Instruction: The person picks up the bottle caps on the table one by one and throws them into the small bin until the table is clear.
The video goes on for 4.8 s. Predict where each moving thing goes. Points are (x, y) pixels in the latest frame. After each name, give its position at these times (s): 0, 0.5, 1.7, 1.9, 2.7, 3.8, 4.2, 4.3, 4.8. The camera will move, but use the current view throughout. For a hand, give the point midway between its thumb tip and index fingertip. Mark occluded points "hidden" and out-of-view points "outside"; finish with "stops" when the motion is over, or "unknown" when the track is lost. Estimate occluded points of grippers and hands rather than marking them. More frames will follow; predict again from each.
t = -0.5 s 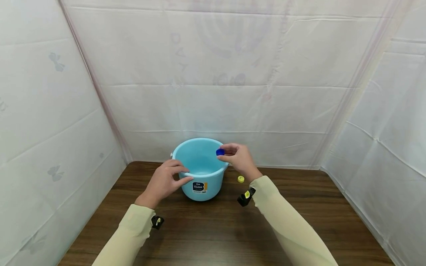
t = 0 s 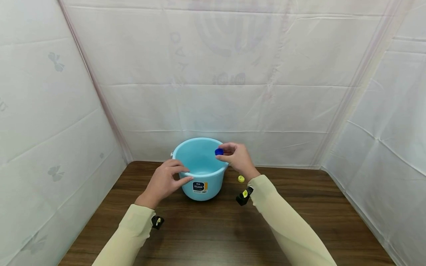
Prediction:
right hand: (212, 153) (213, 151) (231, 156) (232, 159) (234, 171) (236, 178) stops

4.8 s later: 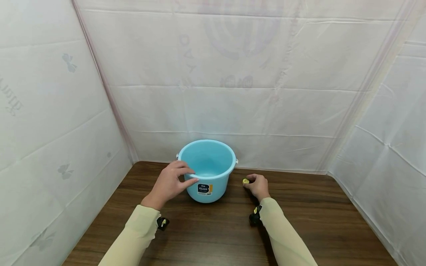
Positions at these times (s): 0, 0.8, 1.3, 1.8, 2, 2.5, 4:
yellow bottle cap: (246, 182) (248, 179) (250, 173) (249, 169) (248, 167) (242, 160) hidden
right hand: (241, 182) (242, 180) (244, 174) (243, 170) (242, 168) (235, 162) (213, 156)

